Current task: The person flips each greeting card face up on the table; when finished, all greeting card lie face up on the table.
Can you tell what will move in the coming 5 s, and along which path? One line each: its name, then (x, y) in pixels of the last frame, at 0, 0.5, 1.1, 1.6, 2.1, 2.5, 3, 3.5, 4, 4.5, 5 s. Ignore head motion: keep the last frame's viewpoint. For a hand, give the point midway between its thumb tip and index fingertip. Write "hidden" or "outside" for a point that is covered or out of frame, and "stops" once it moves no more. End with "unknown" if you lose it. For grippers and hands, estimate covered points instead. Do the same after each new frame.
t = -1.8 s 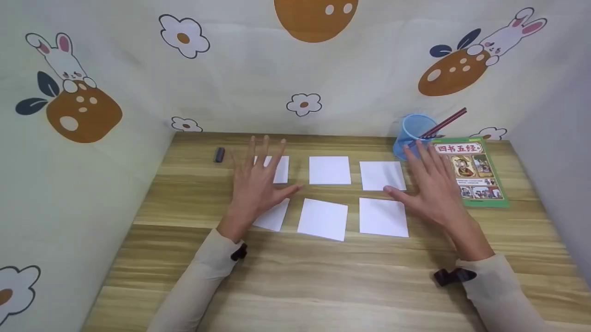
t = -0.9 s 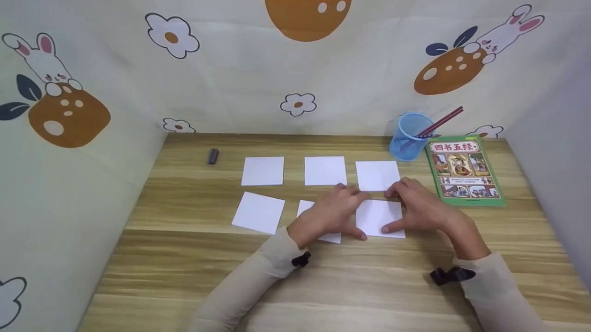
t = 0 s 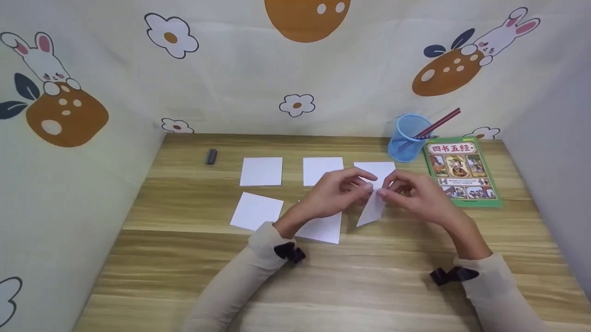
greeting card with red calligraphy: (372, 206) (374, 208) (384, 215) stops
sunflower greeting card: (319, 223) (319, 223) (319, 223) (319, 223) (316, 222) (321, 228) (322, 227) (322, 206) (321, 206) (321, 208) (329, 213)
left hand: (370, 189) (366, 193) (359, 222) (350, 221) (315, 215) (315, 215) (315, 219) (320, 204) (313, 191) (303, 198) (296, 212)
right hand: (378, 194) (377, 196) (376, 202) (369, 203) (320, 218) (323, 227) (324, 225) (322, 195) (320, 197) (318, 209) (327, 216)

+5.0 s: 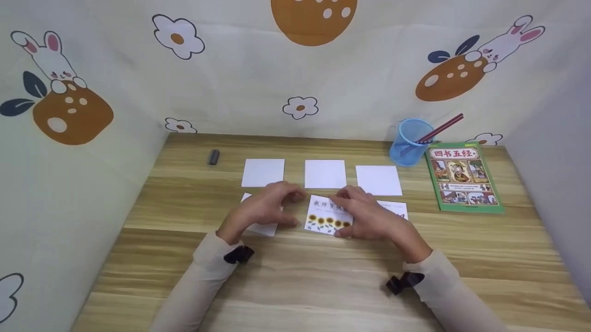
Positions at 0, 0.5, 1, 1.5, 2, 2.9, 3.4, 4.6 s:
plum blossom greeting card: (256, 215) (259, 216) (258, 216) (259, 215) (257, 216) (264, 199) (263, 211) (253, 214)
left hand: (297, 214) (258, 218) (253, 218) (252, 218) (248, 209) (265, 180) (254, 209) (315, 192)
right hand: (328, 218) (325, 217) (267, 218) (267, 218) (265, 219) (268, 191) (278, 211) (359, 179)

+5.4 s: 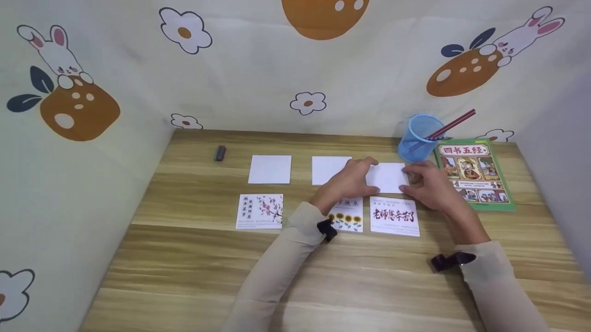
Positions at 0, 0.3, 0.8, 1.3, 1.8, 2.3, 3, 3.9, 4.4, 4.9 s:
greeting card with four red calligraphy characters: (387, 178) (387, 178) (386, 177) (386, 177) (386, 176) (388, 169) (399, 167) (394, 178) stops
left hand: (375, 179) (372, 175) (372, 162) (369, 160) (369, 159) (367, 151) (383, 164) (380, 164) (365, 153) (322, 158)
right hand: (399, 182) (398, 182) (392, 179) (394, 175) (394, 174) (392, 172) (394, 163) (398, 183) (395, 177) (353, 175)

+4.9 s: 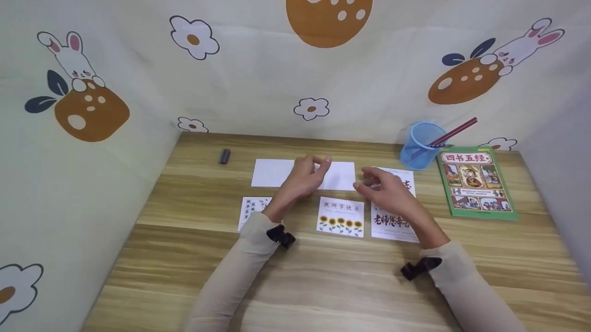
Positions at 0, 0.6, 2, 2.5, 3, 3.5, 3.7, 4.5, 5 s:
pink carnation greeting card: (335, 175) (337, 175) (337, 172) (342, 169) (347, 166) (346, 172) (346, 173) (341, 174) (340, 175)
left hand: (324, 163) (324, 171) (320, 164) (339, 168) (334, 189) (332, 191) (331, 191) (326, 192) (312, 182)
right hand: (354, 180) (345, 181) (346, 181) (342, 170) (357, 164) (361, 170) (359, 175) (345, 190) (339, 191)

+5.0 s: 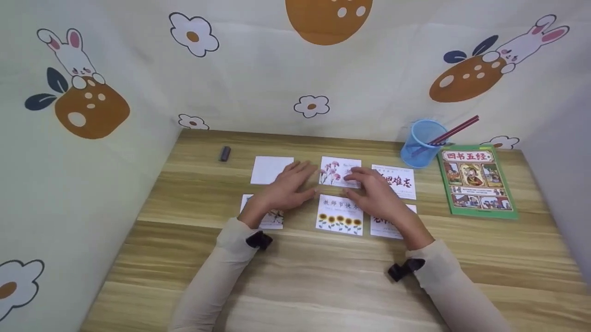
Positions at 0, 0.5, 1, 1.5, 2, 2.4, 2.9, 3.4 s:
greeting card with five red calligraphy characters: (272, 170) (272, 171) (272, 170) (274, 166) (280, 160) (287, 165) (280, 173) (277, 170)
left hand: (312, 180) (259, 175) (256, 174) (258, 164) (264, 156) (273, 173) (269, 181) (267, 181)
right hand: (339, 189) (282, 194) (270, 202) (272, 197) (274, 173) (284, 164) (286, 182) (282, 191)

